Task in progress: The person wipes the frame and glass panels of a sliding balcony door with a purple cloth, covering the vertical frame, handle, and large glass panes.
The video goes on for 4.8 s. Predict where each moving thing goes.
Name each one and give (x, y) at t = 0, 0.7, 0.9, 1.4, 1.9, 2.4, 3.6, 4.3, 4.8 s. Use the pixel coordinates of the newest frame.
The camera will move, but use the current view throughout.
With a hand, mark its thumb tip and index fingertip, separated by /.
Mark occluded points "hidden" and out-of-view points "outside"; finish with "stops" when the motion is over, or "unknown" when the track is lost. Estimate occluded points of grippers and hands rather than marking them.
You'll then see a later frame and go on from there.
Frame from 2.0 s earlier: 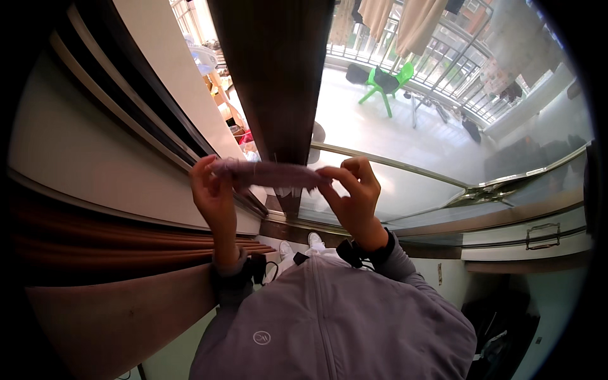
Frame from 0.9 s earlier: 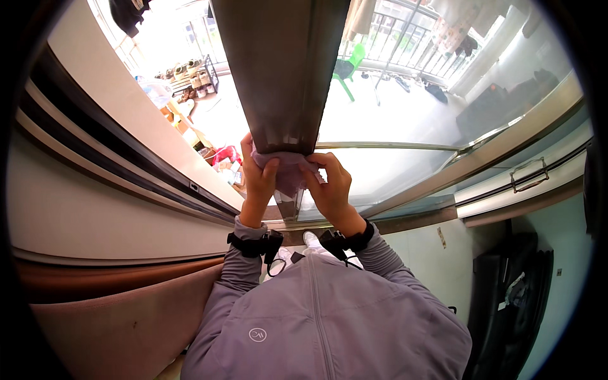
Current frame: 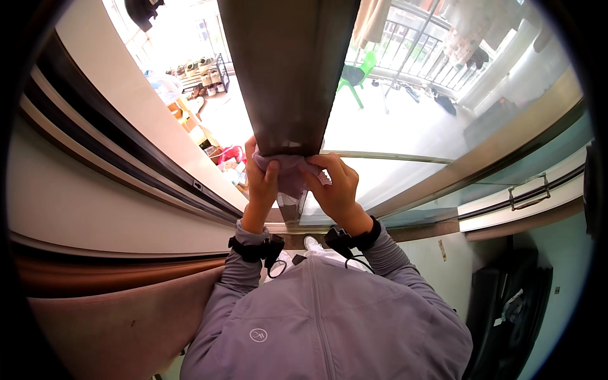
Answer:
purple cloth: (289, 171) (291, 172) (296, 174) (297, 173) (295, 173) (299, 158) (381, 157) (376, 150) (381, 146)
bronze-framed sliding glass door: (391, 141) (387, 138) (387, 138) (386, 139) (390, 138) (402, 140) (452, 139) stops
left hand: (277, 159)/(262, 136) (274, 163)/(260, 134) (274, 164)/(260, 136) (271, 161)/(258, 134) (273, 157)/(255, 130) (276, 142)/(251, 115) (373, 152)/(367, 122) (365, 140)/(372, 126) (375, 131)/(377, 110)
right hand: (304, 167)/(313, 159) (313, 173)/(318, 163) (364, 163)/(365, 162) (377, 163)/(379, 165) (370, 178)/(370, 180) (344, 182)/(341, 184) (386, 162)/(401, 158) (371, 160)/(384, 161) (372, 161)/(383, 159)

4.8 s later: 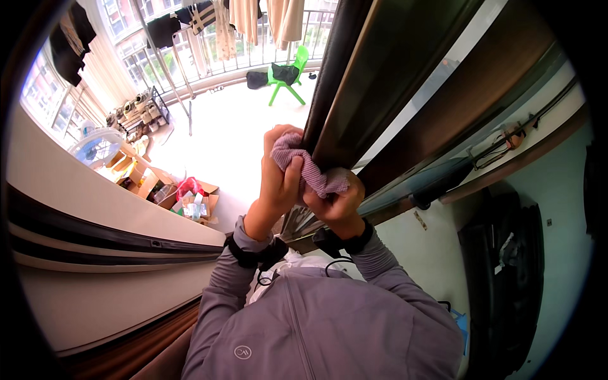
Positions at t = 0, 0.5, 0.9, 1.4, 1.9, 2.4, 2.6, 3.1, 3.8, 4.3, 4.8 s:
purple cloth: (309, 168) (311, 166) (301, 187) (301, 183) (300, 187) (300, 186) (300, 188) (301, 192) (309, 183) (320, 179) (328, 186)
bronze-framed sliding glass door: (391, 128) (393, 125) (387, 136) (384, 134) (380, 139) (377, 137) (374, 135) (375, 138) (392, 134) (399, 129) (410, 128)
left hand: (297, 156)/(295, 131) (308, 140)/(309, 107) (298, 170)/(299, 152) (292, 156)/(301, 139) (293, 155)/(304, 138) (290, 157)/(301, 139) (285, 156)/(298, 140) (284, 156)/(297, 141) (291, 163)/(286, 142) (328, 175)/(285, 137) (325, 181)/(283, 147)
right hand: (304, 186)/(316, 181) (293, 187)/(318, 172) (297, 207)/(309, 203) (298, 202)/(313, 193) (297, 201)/(314, 195) (297, 203)/(315, 193) (295, 208)/(310, 197) (314, 204)/(322, 196) (316, 190)/(333, 177) (325, 184)/(331, 178) (413, 159)/(410, 155)

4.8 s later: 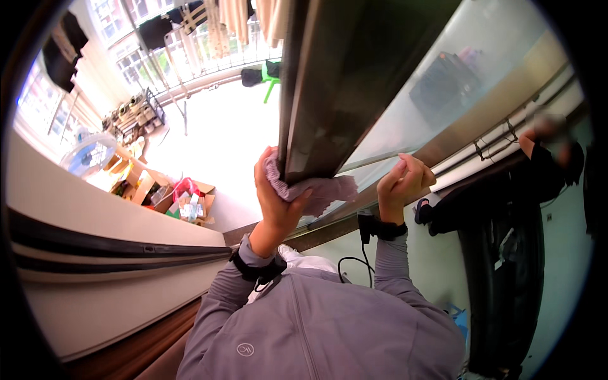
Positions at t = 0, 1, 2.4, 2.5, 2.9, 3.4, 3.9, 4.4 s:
purple cloth: (312, 191) (304, 193) (309, 194) (309, 193) (312, 191) (311, 187) (308, 188) (172, 255)
bronze-framed sliding glass door: (399, 128) (390, 136) (389, 133) (391, 136) (386, 143) (380, 156) (384, 147) (370, 144)
left hand: (310, 185)/(264, 152) (302, 189)/(258, 152) (302, 191)/(264, 156) (301, 189)/(265, 155) (315, 187)/(273, 148) (323, 188)/(281, 146) (315, 190)/(275, 149) (170, 266)/(133, 253)
right hand: (403, 160)/(401, 155) (435, 145)/(432, 142) (452, 140)/(449, 138) (452, 139)/(450, 137) (458, 135)/(456, 134) (466, 133)/(466, 132) (475, 135)/(471, 132) (192, 247)/(188, 234)

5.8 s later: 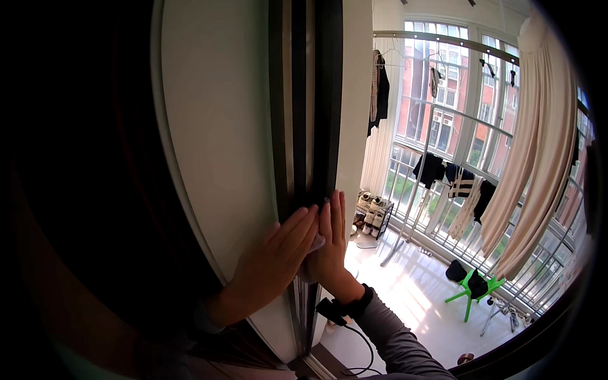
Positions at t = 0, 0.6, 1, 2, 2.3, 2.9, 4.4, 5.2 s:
purple cloth: (316, 242) (319, 89) (325, 267) (314, 323) (323, 313) (341, 259) (394, 260) (332, 239)
left hand: (298, 247)/(313, 216) outside (312, 273)/(319, 252) (311, 333)/(320, 326) (322, 329)/(330, 324) (345, 289)/(354, 273) (389, 293)/(396, 287) (370, 254)/(374, 251)
right hand: (306, 225)/(321, 197) (317, 9)/outside (313, 270)/(342, 250) (318, 325)/(321, 312) (327, 315)/(328, 299) (338, 264)/(345, 256) (392, 267)/(405, 259) (331, 251)/(328, 236)

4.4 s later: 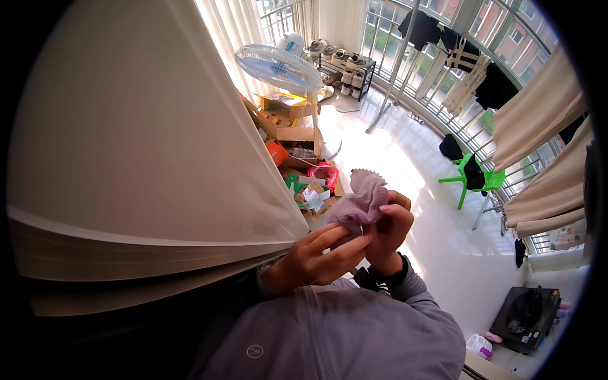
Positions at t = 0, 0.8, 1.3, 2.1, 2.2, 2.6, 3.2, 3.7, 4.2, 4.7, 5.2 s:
purple cloth: (361, 202) (233, 212) (223, 194) (181, 128) (93, 28) (97, 112) hidden (280, 213) (261, 204) (290, 216) (365, 285)
left hand: (350, 258)/(361, 252) (306, 226)/(312, 221) (306, 222)/(298, 213) (272, 168)/(239, 131) (236, 92)/(179, 31) (214, 147)/(87, 170) unknown
right hand: (358, 213)/(378, 209) (238, 229)/(217, 221) (246, 219)/(218, 221) (198, 178)/(150, 136) unknown

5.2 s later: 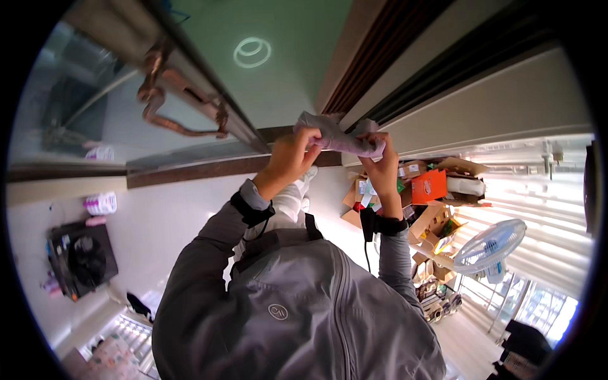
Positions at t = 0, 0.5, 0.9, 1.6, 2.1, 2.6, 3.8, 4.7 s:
purple cloth: (338, 138) (164, 105) (193, 111) (312, 96) (386, 98) (413, 95) (399, 67) (166, 59)
bronze-framed sliding glass door: (114, 95) (114, 95) (109, 86) (162, 55) (220, 31) (251, 27) (252, 19) (252, 19)
left hand: (321, 145)/(317, 132) (151, 109)/(134, 97) (185, 112)/(177, 89) (304, 102)/(297, 66) (372, 106)/(371, 74) (381, 106)/(396, 83) (386, 120)/(397, 71) (165, 106)/(131, 97)
right hand: (361, 151)/(369, 138) (185, 117)/(186, 96) (206, 127)/(205, 108) (320, 110)/(328, 99) (402, 102)/(408, 96) (438, 102)/(446, 100) (383, 56)/(432, 64) (139, 95)/(124, 63)

